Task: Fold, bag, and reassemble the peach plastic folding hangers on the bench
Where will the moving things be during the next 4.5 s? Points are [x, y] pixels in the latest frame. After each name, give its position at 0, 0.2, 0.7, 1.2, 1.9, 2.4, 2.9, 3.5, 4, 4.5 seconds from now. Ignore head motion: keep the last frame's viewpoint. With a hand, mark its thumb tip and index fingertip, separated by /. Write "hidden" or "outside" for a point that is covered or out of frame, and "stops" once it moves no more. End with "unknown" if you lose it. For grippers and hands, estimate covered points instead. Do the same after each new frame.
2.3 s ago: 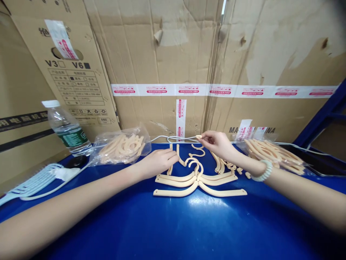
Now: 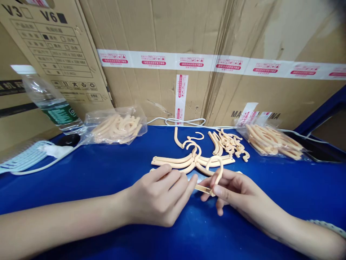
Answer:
peach hanger hook: [218, 168] [218, 167] [224, 163] [226, 165] [220, 161] [220, 164] [221, 166] [221, 175] [193, 169] [198, 163]
peach hanger arm: [200, 188] [200, 190] [198, 183] [199, 188] [202, 192] [195, 192] [189, 199] [181, 175] [171, 172] [171, 170]
left hand: [189, 191]/[196, 181] [188, 196]/[194, 187] [187, 187]/[192, 187] [190, 192]/[199, 182] [186, 208]/[212, 204] [190, 197]/[203, 180] [196, 200]/[202, 199] [199, 190]/[191, 173] [205, 191]/[194, 187] [205, 188]/[197, 186]
right hand: [211, 188]/[206, 188] [211, 186]/[210, 189] [217, 180]/[212, 181] [216, 180]/[215, 182] [216, 177]/[217, 188] [215, 178]/[215, 186] [214, 182]/[220, 188] [207, 193]/[210, 192] [216, 152]/[211, 151] [215, 148]/[211, 152]

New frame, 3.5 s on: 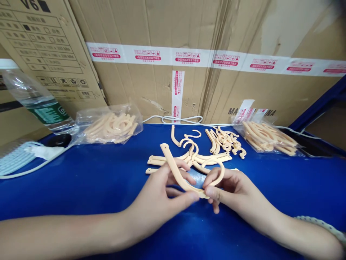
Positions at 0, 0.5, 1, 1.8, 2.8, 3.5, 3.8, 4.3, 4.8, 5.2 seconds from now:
peach hanger hook: [218, 173] [189, 169] [194, 162] [186, 175] [181, 207] [187, 189] [187, 190] [195, 170] [195, 146] [195, 158]
peach hanger arm: [177, 175] [166, 172] [166, 171] [163, 174] [164, 194] [170, 181] [169, 180] [169, 172] [164, 159] [171, 179]
peach hanger arm: [212, 141] [212, 141] [210, 139] [217, 143] [214, 171] [218, 171] [222, 172] [227, 170] [232, 168] [218, 179]
left hand: [196, 189]/[187, 172] [201, 191]/[190, 187] [201, 188]/[193, 185] [198, 195]/[193, 188] [201, 209]/[197, 199] [201, 210]/[200, 202] [202, 214]/[200, 204] [200, 201]/[195, 197] [182, 164]/[178, 165] [166, 179]/[163, 178]
right hand: [203, 193]/[206, 191] [213, 150]/[208, 149] [212, 146]/[208, 150] [217, 164]/[216, 146] [203, 203]/[203, 192] [206, 192]/[203, 186] [206, 201]/[205, 194] [204, 197]/[203, 188] [232, 174]/[231, 168] [228, 177]/[231, 177]

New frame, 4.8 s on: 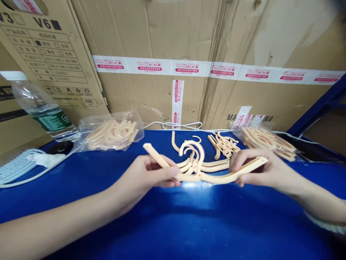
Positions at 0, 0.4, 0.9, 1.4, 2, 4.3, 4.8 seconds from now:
peach hanger hook: [197, 153] [197, 165] [194, 157] [196, 158] [194, 153] stops
peach hanger arm: [167, 166] [173, 187] [177, 183] [180, 188] [176, 176] [169, 175] [169, 175]
peach hanger arm: [234, 176] [220, 187] [215, 180] [215, 181] [212, 177] stops
left hand: [184, 172]/[180, 172] [168, 186]/[165, 185] [172, 184]/[179, 175] [181, 190]/[186, 166] [168, 176]/[176, 161] unknown
right hand: [233, 181]/[232, 175] [230, 184]/[233, 184] [225, 176]/[223, 169] [222, 179]/[214, 165] [222, 171]/[214, 161] [231, 154]/[225, 152] [229, 154]/[223, 152]

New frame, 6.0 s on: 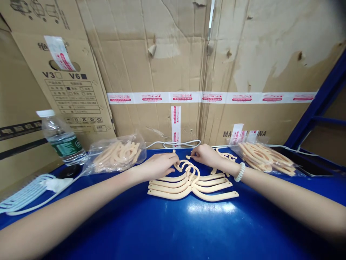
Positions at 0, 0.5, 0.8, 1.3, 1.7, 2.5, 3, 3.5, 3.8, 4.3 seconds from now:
peach hanger hook: [192, 157] [208, 158] [204, 172] [197, 184] [198, 182] [202, 185] [203, 186] [205, 197] [198, 196] [189, 187]
peach hanger arm: [175, 160] [170, 166] [173, 167] [178, 196] [175, 188] [172, 197] [177, 210] [174, 198] [176, 198] [171, 193]
left hand: [172, 170]/[178, 166] [167, 165]/[172, 170] [169, 171]/[175, 174] [183, 203]/[182, 205] [181, 199]/[168, 199] [184, 202]/[180, 201] [189, 213]/[184, 214] [188, 206]/[183, 204] [197, 220]/[186, 206] [195, 214]/[187, 209]
right hand: [188, 154]/[192, 157] [211, 152]/[212, 155] [215, 171]/[211, 172] [199, 203]/[204, 185] [199, 203]/[200, 183] [199, 202]/[198, 205] [198, 203]/[205, 209] [197, 210]/[200, 213] [194, 214]/[195, 212] [215, 168]/[209, 171]

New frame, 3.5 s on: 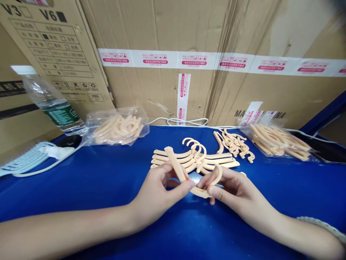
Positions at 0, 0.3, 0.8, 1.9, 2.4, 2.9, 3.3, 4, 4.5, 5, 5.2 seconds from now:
peach hanger hook: [200, 149] [200, 149] [200, 149] [200, 149] [200, 149] [200, 149] [200, 149] [200, 149] [197, 143] [196, 139] [196, 138]
peach hanger arm: [158, 168] [158, 168] [158, 168] [158, 168] [158, 168] [158, 168] [158, 168] [158, 168] [176, 161] [179, 155] [179, 155]
peach hanger arm: [242, 174] [242, 174] [242, 174] [242, 174] [242, 174] [242, 174] [242, 174] [242, 174] [213, 160] [215, 155] [216, 156]
peach hanger hook: [216, 175] [210, 173] [198, 163] [203, 170] [187, 180] [192, 179] [191, 155] [205, 162] [199, 148] [198, 145] [198, 144]
peach hanger arm: [180, 173] [181, 173] [176, 168] [172, 169] [174, 172] [175, 172] [169, 163] [179, 183] [177, 167] [179, 163] [178, 163]
peach hanger arm: [220, 143] [220, 143] [221, 143] [213, 151] [222, 166] [223, 172] [227, 170] [223, 185] [214, 167] stops
stack of peach folding hangers: [192, 155] [192, 155] [192, 155] [192, 155] [192, 155] [192, 155] [192, 155] [192, 155] [192, 151] [191, 146] [192, 145]
left hand: [194, 182]/[189, 179] [204, 195]/[191, 181] [202, 189]/[192, 184] [199, 188]/[186, 179] [199, 201]/[191, 187] [201, 198]/[194, 188] [193, 179]/[186, 175] [161, 177]/[158, 181] [163, 164]/[159, 168] [167, 163]/[173, 160] [172, 165]/[178, 152]
right hand: [206, 186]/[207, 189] [203, 190]/[203, 188] [224, 147]/[216, 149] [212, 176]/[208, 161] [206, 188]/[204, 183] [203, 198]/[203, 190] [216, 184]/[220, 176] [234, 183]/[238, 185] [225, 163]/[228, 166] [240, 140]/[237, 139] [227, 157]/[221, 141]

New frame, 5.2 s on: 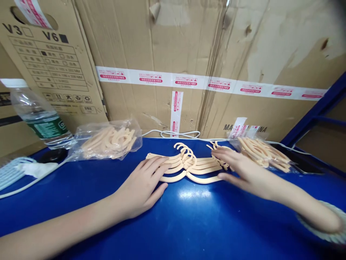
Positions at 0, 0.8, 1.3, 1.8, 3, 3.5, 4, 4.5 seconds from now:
peach hanger hook: [189, 153] [187, 150] [186, 148] [187, 150] [184, 142] stops
peach hanger arm: [172, 171] [169, 169] [167, 166] [172, 166] [167, 155] stops
peach hanger arm: [207, 171] [198, 170] [197, 167] [203, 167] [199, 155] stops
peach hanger hook: [190, 159] [190, 156] [188, 153] [189, 154] [185, 145] [185, 145] [185, 145] [185, 150]
peach hanger arm: [171, 179] [168, 175] [166, 172] [174, 172] [169, 160] [169, 160] [169, 160] [167, 166]
peach hanger arm: [207, 181] [196, 176] [195, 172] [204, 174] [199, 163] stops
stack of peach folding hangers: [184, 160] [182, 158] [181, 156] [182, 157] [180, 148] stops
left hand: [165, 182]/[171, 167] [160, 176]/[167, 158] [158, 172]/[165, 157] [173, 171]/[175, 152] [157, 170]/[165, 160] stops
right hand: [218, 172]/[212, 155] [202, 178]/[198, 159] [204, 171]/[199, 154] [223, 168]/[216, 153] [229, 154]/[224, 151] [228, 163]/[221, 158] [224, 165]/[224, 165] [233, 155]/[235, 157]

